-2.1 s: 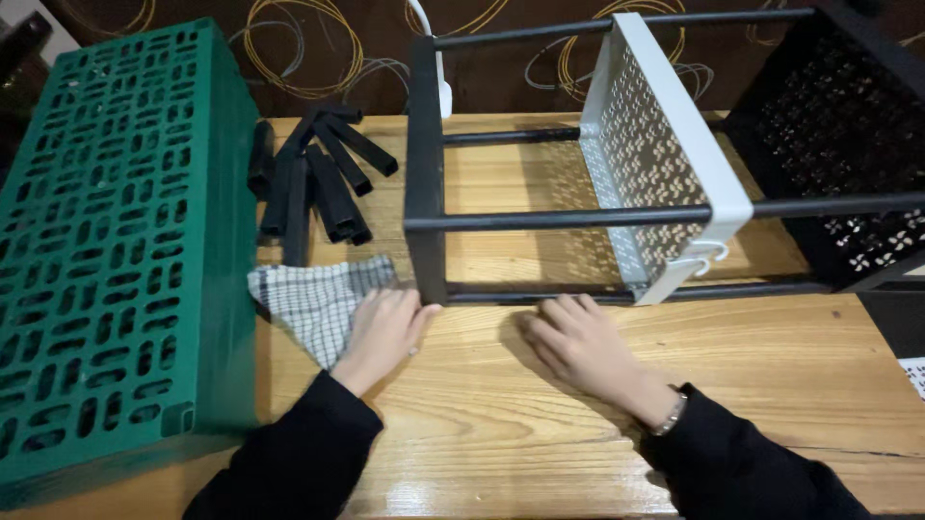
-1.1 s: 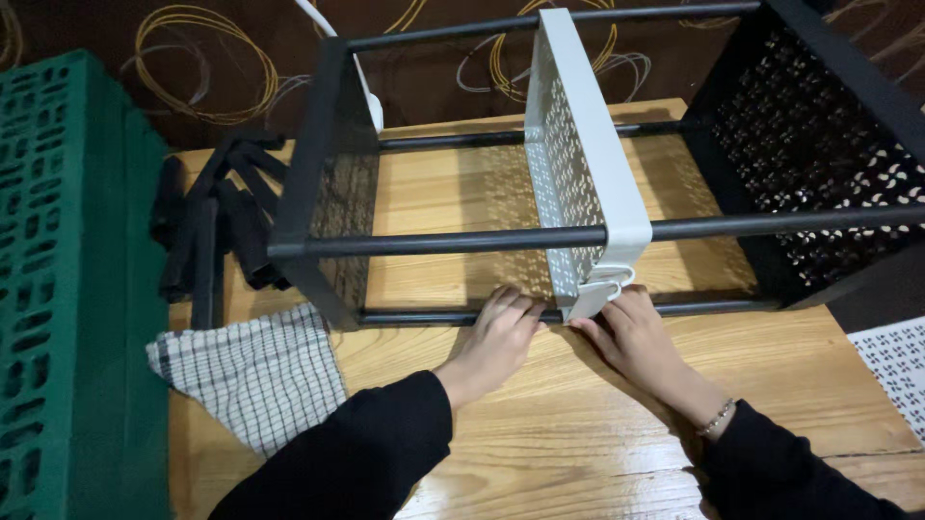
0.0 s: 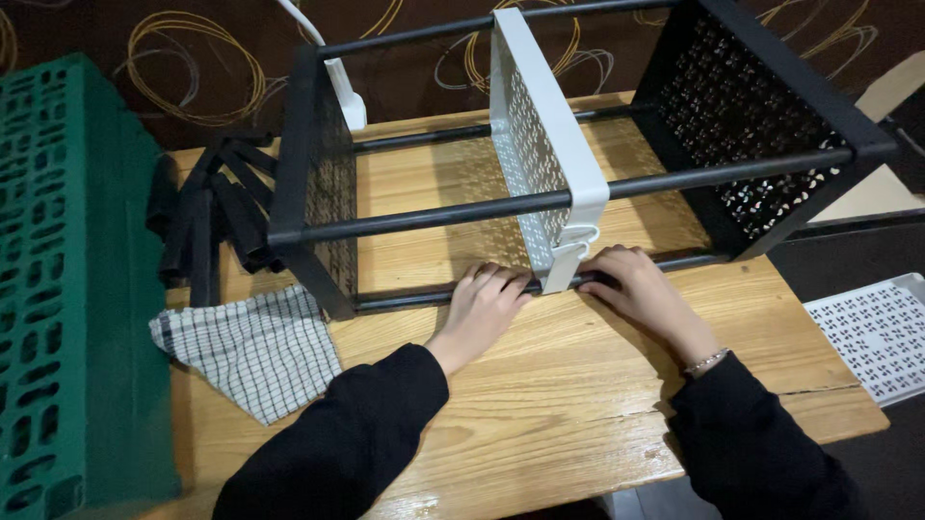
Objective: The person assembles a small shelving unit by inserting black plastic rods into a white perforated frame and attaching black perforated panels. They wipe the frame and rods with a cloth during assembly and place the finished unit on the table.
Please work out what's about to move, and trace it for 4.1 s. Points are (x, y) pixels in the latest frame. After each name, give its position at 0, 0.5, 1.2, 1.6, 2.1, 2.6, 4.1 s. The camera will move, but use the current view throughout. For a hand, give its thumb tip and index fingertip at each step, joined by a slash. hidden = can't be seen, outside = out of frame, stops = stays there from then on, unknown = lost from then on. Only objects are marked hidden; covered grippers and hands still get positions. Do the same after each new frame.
left hand: (529, 298)/(527, 278) (522, 297)/(521, 282) (568, 240)/(527, 179) (611, 213)/(535, 201) (608, 221)/(532, 213) (469, 242)/(447, 195) (364, 296)/(324, 244)
right hand: (583, 291)/(583, 271) (573, 294)/(567, 273) (596, 217)/(609, 188) (625, 201)/(623, 178) (613, 209)/(611, 177) (526, 254)/(509, 212) (611, 203)/(607, 160)

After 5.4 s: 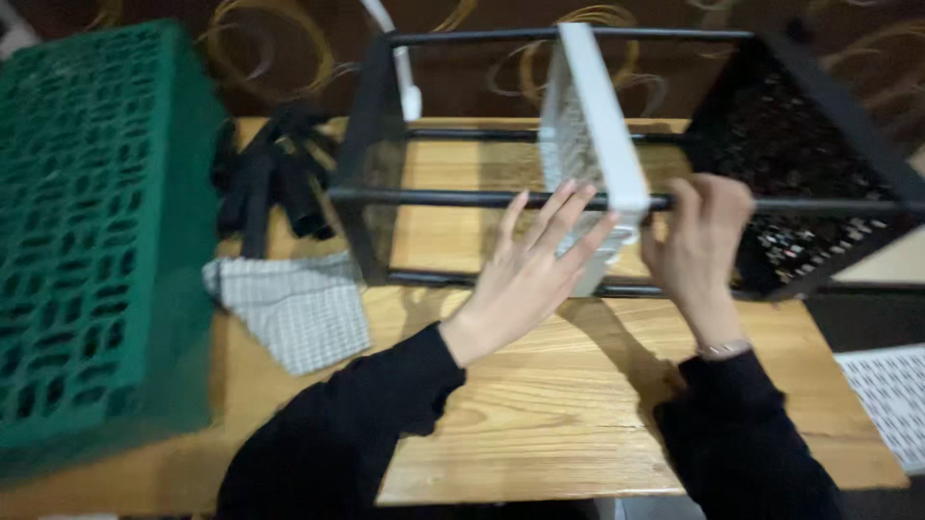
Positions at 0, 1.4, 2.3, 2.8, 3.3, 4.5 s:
black and white three-tier shelving unit: (590, 156) (577, 157) (567, 165) (540, 178) (522, 178) (593, 206)
checkered cloth: (293, 309) (434, 195) (544, 238) (335, 256) (329, 225) (441, 225)
left hand: (580, 273)/(609, 215) (380, 246)/(363, 223) (413, 316)/(392, 306) (376, 320)/(350, 257) (356, 310)/(321, 251) (445, 235)/(417, 207)
right hand: (654, 219)/(673, 185) (407, 264)/(387, 221) (541, 280)/(535, 231) (376, 289)/(353, 259) (361, 298)/(342, 229) (505, 353)/(497, 301)

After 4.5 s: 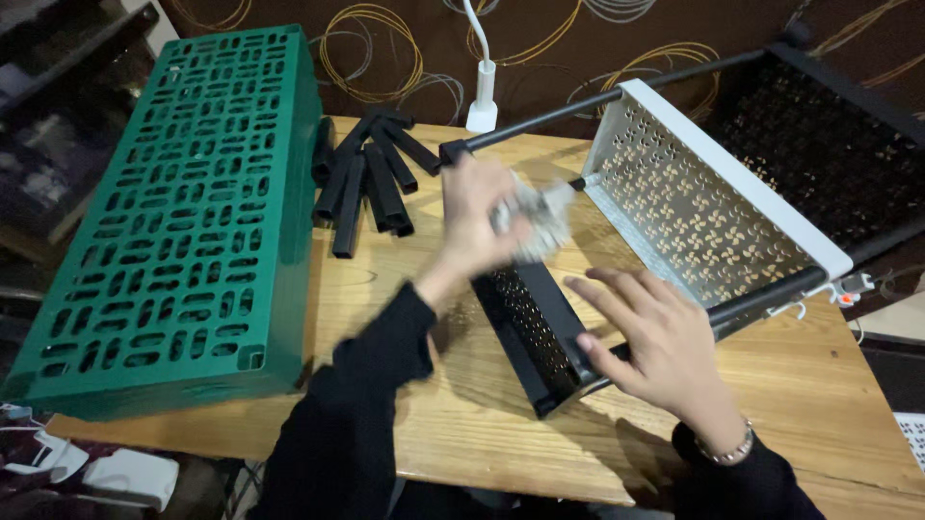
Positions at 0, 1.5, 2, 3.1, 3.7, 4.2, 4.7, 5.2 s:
black and white three-tier shelving unit: (691, 209) (700, 238) (712, 214) (722, 184) (772, 200) (790, 208) (881, 235) (896, 247)
checkered cloth: (532, 217) (536, 358) (491, 251) (472, 158) (449, 210) (440, 215) stops
left hand: (531, 227)/(508, 199) (572, 408)/(588, 371) (517, 283)/(508, 247) (467, 219)/(495, 168) (454, 253)/(465, 176) (513, 190)/(537, 156) (604, 238)/(638, 214) (653, 287)/(691, 258)
right hand: (587, 336)/(583, 289) (565, 374)/(585, 315) (560, 376)/(577, 306) (571, 291)/(569, 256) (592, 339)/(593, 287) (680, 378)/(678, 325) (869, 441)/(851, 401) outside

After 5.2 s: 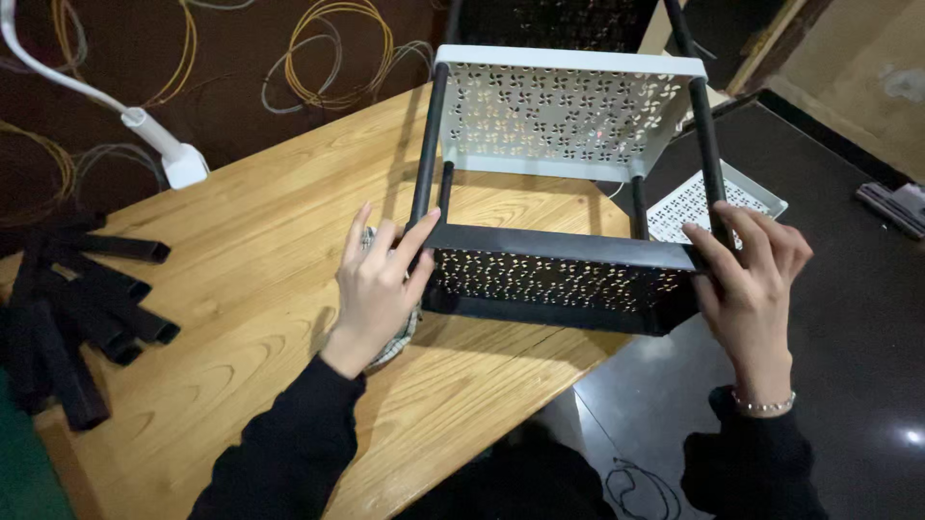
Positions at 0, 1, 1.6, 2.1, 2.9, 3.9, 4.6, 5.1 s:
black and white three-tier shelving unit: (558, 123) (561, 103) (547, 136) (576, 113) (562, 104) (596, 104) stops
checkered cloth: (393, 335) (434, 303) (567, 357) (501, 235) (521, 234) (610, 237) (538, 267) (543, 299)
left hand: (428, 250)/(437, 210) (423, 351)/(459, 302) (482, 341)/(465, 336) (434, 232)/(443, 196) (447, 240)/(466, 211) (473, 236)/(484, 209) (465, 246)/(494, 207) (481, 248)/(496, 206)
right hand: (701, 264)/(688, 226) (490, 275)/(482, 226) (538, 377)/(554, 335) (470, 262)/(493, 206) (488, 249)/(524, 204) (561, 249)/(584, 222) (516, 306)/(538, 260) (511, 333)/(513, 296)

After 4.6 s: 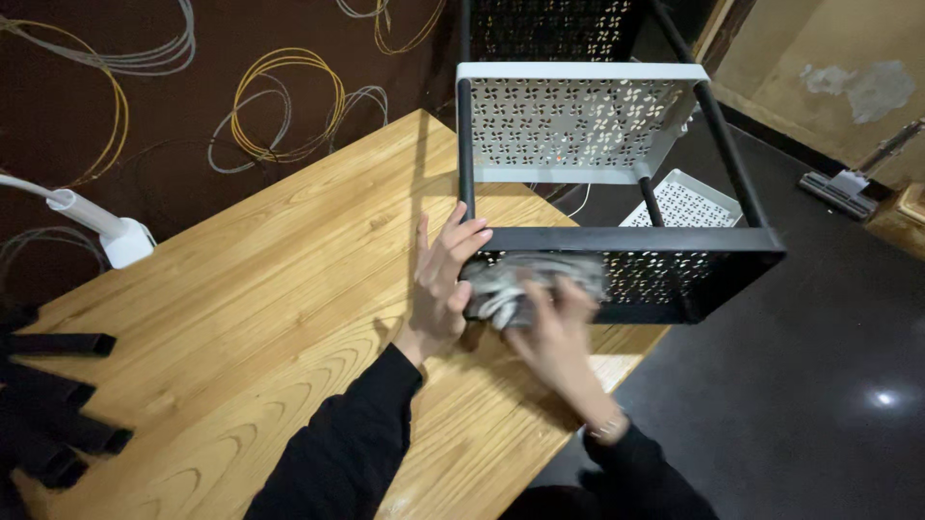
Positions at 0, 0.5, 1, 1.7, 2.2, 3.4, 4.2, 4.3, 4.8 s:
black and white three-tier shelving unit: (572, 127) (568, 123) (564, 128) (553, 119) (535, 137) (353, 212) (311, 211) (312, 214) (329, 224)
checkered cloth: (532, 289) (539, 321) (630, 275) (579, 252) (668, 264) (196, 366) (322, 296) (325, 296) (270, 320)
left hand: (464, 279)/(485, 237) (479, 279)/(487, 235) (474, 274)/(486, 234) (471, 257)/(471, 227) (392, 241)/(393, 225) (208, 429)/(167, 406) (208, 417)/(128, 390) (207, 418)/(128, 391) (207, 421)/(123, 405)
right hand: (513, 331)/(530, 282) (511, 360)/(507, 321) (618, 286)/(642, 255) (520, 280)/(526, 253) (656, 253)/(653, 231) (217, 375)/(128, 352) (341, 324)/(299, 292) (354, 328)/(305, 289) (267, 367)/(199, 367)

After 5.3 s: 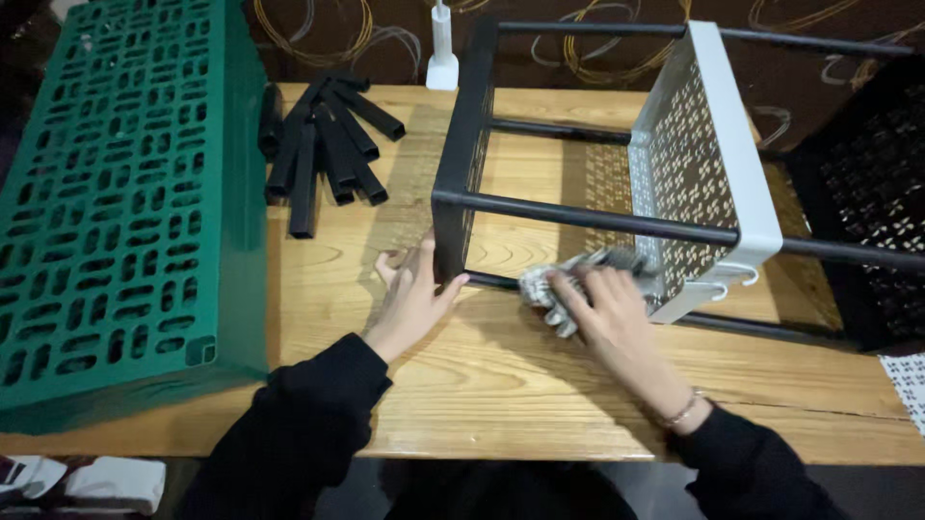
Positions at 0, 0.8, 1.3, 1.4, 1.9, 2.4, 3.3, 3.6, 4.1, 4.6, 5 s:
black and white three-tier shelving unit: (694, 173) (692, 183) (697, 177) (698, 177) (694, 175) (708, 171) (708, 198) (755, 190) (729, 117) (688, 83) (670, 92)
checkered cloth: (575, 286) (509, 286) (504, 282) (506, 274) (504, 315) (486, 346) (492, 382) stops
left hand: (463, 278)/(438, 235) (447, 281)/(443, 259) (449, 283)/(440, 257) (453, 286)/(440, 260) (455, 287)/(443, 274) (456, 279)/(439, 258) (472, 290)/(475, 259) (476, 279)/(466, 266) (449, 243)/(422, 206) (441, 240)/(418, 192) (418, 231)/(393, 183)
right hand: (551, 327)/(552, 272) (506, 295)/(488, 275) (514, 288)/(485, 265) (509, 278)/(495, 252) (509, 341)/(477, 328) (505, 384)/(479, 339) (598, 326)/(582, 286) (666, 300)/(631, 267) (686, 124)/(671, 97) (573, 254)/(559, 216) (574, 253)/(559, 226)

